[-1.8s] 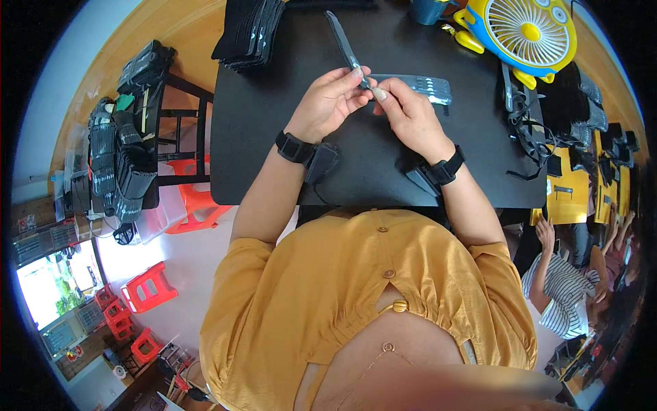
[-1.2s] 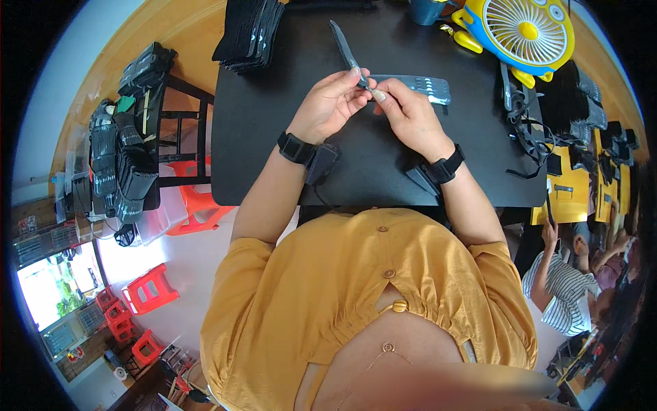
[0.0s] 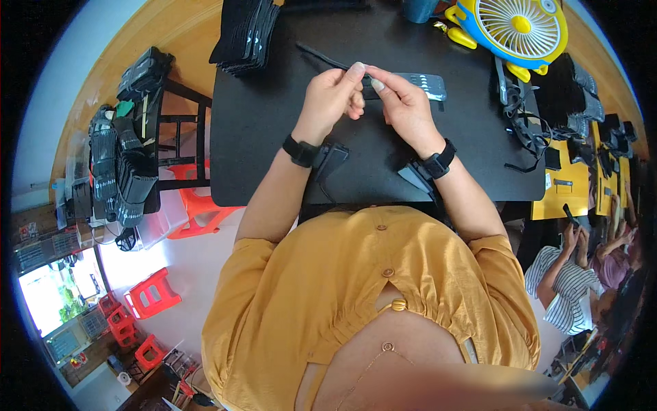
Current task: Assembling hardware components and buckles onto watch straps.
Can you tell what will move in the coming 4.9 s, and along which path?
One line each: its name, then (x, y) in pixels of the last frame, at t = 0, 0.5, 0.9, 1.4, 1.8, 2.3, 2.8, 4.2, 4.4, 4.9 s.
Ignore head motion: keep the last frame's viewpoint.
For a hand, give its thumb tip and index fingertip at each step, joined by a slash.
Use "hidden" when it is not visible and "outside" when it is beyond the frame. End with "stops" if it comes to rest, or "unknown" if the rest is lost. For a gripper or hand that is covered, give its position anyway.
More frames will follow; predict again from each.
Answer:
bunch of black watch straps: (337, 64) (354, 63) (349, 66) (342, 67) (344, 60) (342, 62) (353, 66) (335, 69) (340, 70) (341, 67)
left hand: (359, 70)/(363, 82) (365, 77)/(356, 84) (365, 76)/(362, 90) (361, 72)/(364, 91) (343, 61)/(362, 85) (344, 64)/(367, 86) (368, 74)/(356, 84) (355, 74)/(360, 71) stops

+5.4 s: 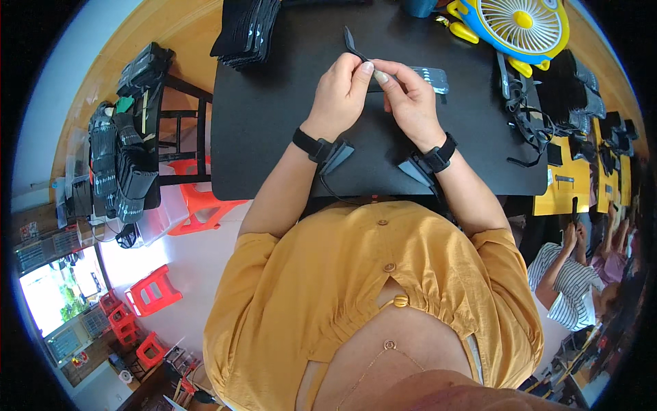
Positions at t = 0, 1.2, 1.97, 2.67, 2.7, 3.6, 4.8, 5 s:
bunch of black watch straps: (361, 57) (355, 58) (362, 54) (390, 33) (391, 34) (358, 106) (325, 117) (321, 99)
black watch strap: hidden hidden hidden hidden hidden (435, 84) (389, 124) (391, 104)
yellow-handled pick tool: hidden hidden hidden hidden hidden (469, 104) (451, 147) (460, 132)
left hand: (370, 69)/(362, 73) (364, 71)/(360, 75) (376, 74)/(372, 86) (372, 75)/(380, 80) (374, 75)/(381, 81) (378, 105)/(389, 112) (345, 123)/(345, 124) (343, 99)/(342, 102)
right hand: (379, 76)/(372, 63) (377, 74)/(368, 66) (384, 71)/(381, 66) (382, 74)/(380, 52) (380, 74)/(380, 50) (496, 65)/(482, 66) (437, 114)/(429, 109) (438, 105)/(435, 100)

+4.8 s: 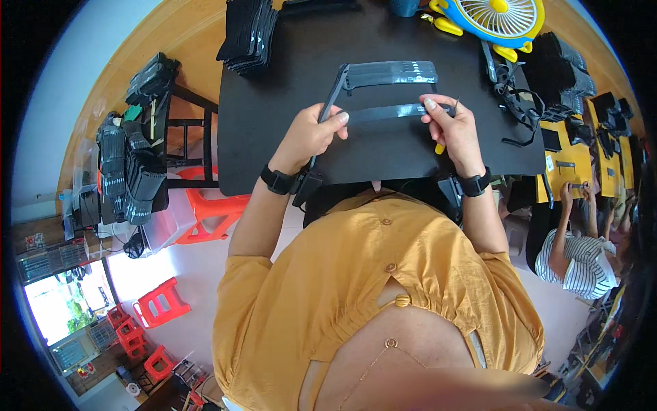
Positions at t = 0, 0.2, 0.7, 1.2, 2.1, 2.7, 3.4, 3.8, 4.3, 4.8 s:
bunch of black watch straps: (324, 113) (320, 97) (329, 87) (328, 88) (327, 69) (386, 73) (334, 52) stops
black watch strap: (384, 112) (384, 94) (389, 89) (392, 88) (417, 81) stops
yellow-handled pick tool: (446, 132) (452, 117) (459, 101) (461, 101) (458, 99) (413, 83) hidden hidden hidden hidden
left hand: (344, 117)/(344, 119) (340, 95)/(340, 99) (349, 94)/(339, 99) (349, 94)/(335, 100) (338, 73)/(336, 86) (366, 85)/(385, 99) (337, 60)/(353, 59) stops
right hand: (428, 102)/(421, 98) (429, 94)/(426, 91) (434, 88)/(439, 93) (437, 87)/(441, 93) (433, 77)/(432, 77) (399, 46)/(388, 54) (368, 82)/(369, 86) stops

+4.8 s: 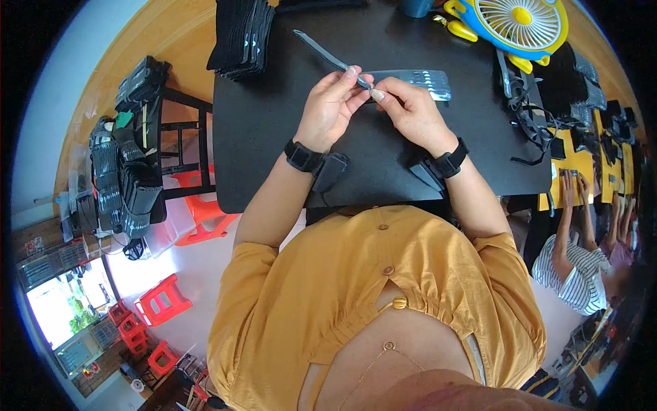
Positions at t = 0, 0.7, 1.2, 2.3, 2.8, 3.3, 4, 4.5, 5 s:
bunch of black watch straps: (335, 61) (339, 60) (351, 62) (347, 55) (347, 58) (350, 55) (360, 79) (363, 51) (392, 99)
yellow-handled pick tool: hidden hidden hidden hidden hidden (394, 129) hidden hidden (428, 109)
left hand: (345, 70)/(359, 70) (358, 69)/(364, 75) (369, 75)/(365, 82) (375, 69)/(375, 76) (374, 72)/(372, 78) (372, 90)/(371, 95) (361, 104)/(359, 124) (351, 108)/(360, 115) (373, 149)/(379, 144)
right hand: (376, 96)/(377, 95) (381, 88)/(371, 74) (377, 87)/(370, 76) (389, 80)/(381, 68) (387, 80)/(377, 71) (385, 88)/(380, 85) (378, 97)/(378, 92) (367, 106)/(364, 91) (422, 66)/(405, 76)

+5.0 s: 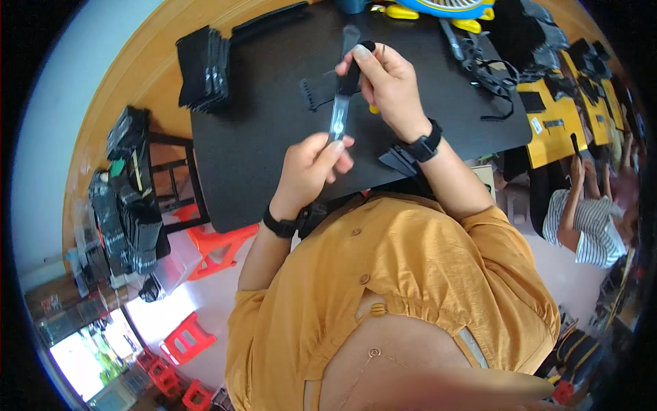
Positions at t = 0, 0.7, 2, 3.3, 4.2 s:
bunch of black watch straps: (344, 92) (275, 146) (297, 101) (288, 97) (331, 136)
black watch strap: (351, 75) (414, 29) (361, 95) (356, 91) (353, 89)
yellow-handled pick tool: (376, 90) (448, 56) (432, 91) (424, 94) (366, 140)
left hand: (338, 143)/(344, 138) (283, 150)/(298, 148) (318, 108)/(310, 115) (308, 102)/(297, 107) (340, 138)/(343, 145)
right hand: (358, 53)/(347, 67) (466, 22)/(452, 24) (403, 81)/(408, 85) (402, 79)/(404, 71) (332, 128)/(341, 129)

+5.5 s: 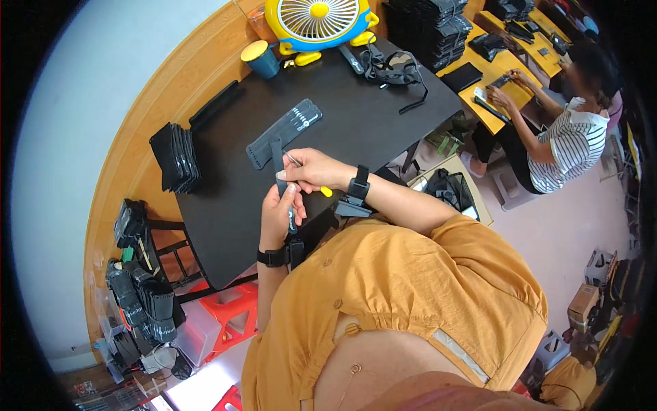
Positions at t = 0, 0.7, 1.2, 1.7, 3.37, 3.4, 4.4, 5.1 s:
bunch of black watch straps: (282, 185) (285, 192) (296, 160) (260, 169) (282, 156) (283, 155) (290, 149) (278, 159)
yellow-handled pick tool: (312, 178) (312, 182) (321, 159) (344, 198) (318, 178) (318, 178) (321, 174) (317, 182)
left hand: (291, 185)/(298, 189) (288, 185)/(298, 188) (288, 193)/(312, 186) (279, 192)/(292, 178) (287, 195)/(306, 187) (288, 195)/(307, 187) (296, 191)/(304, 187) (288, 195)/(306, 191)
right hand: (279, 176)/(290, 176) (280, 177)/(287, 181) (290, 148)/(302, 152) (350, 141)/(330, 170) (287, 171)/(292, 179) (287, 169)/(292, 177) (290, 179)/(303, 177) (286, 180)/(289, 180)

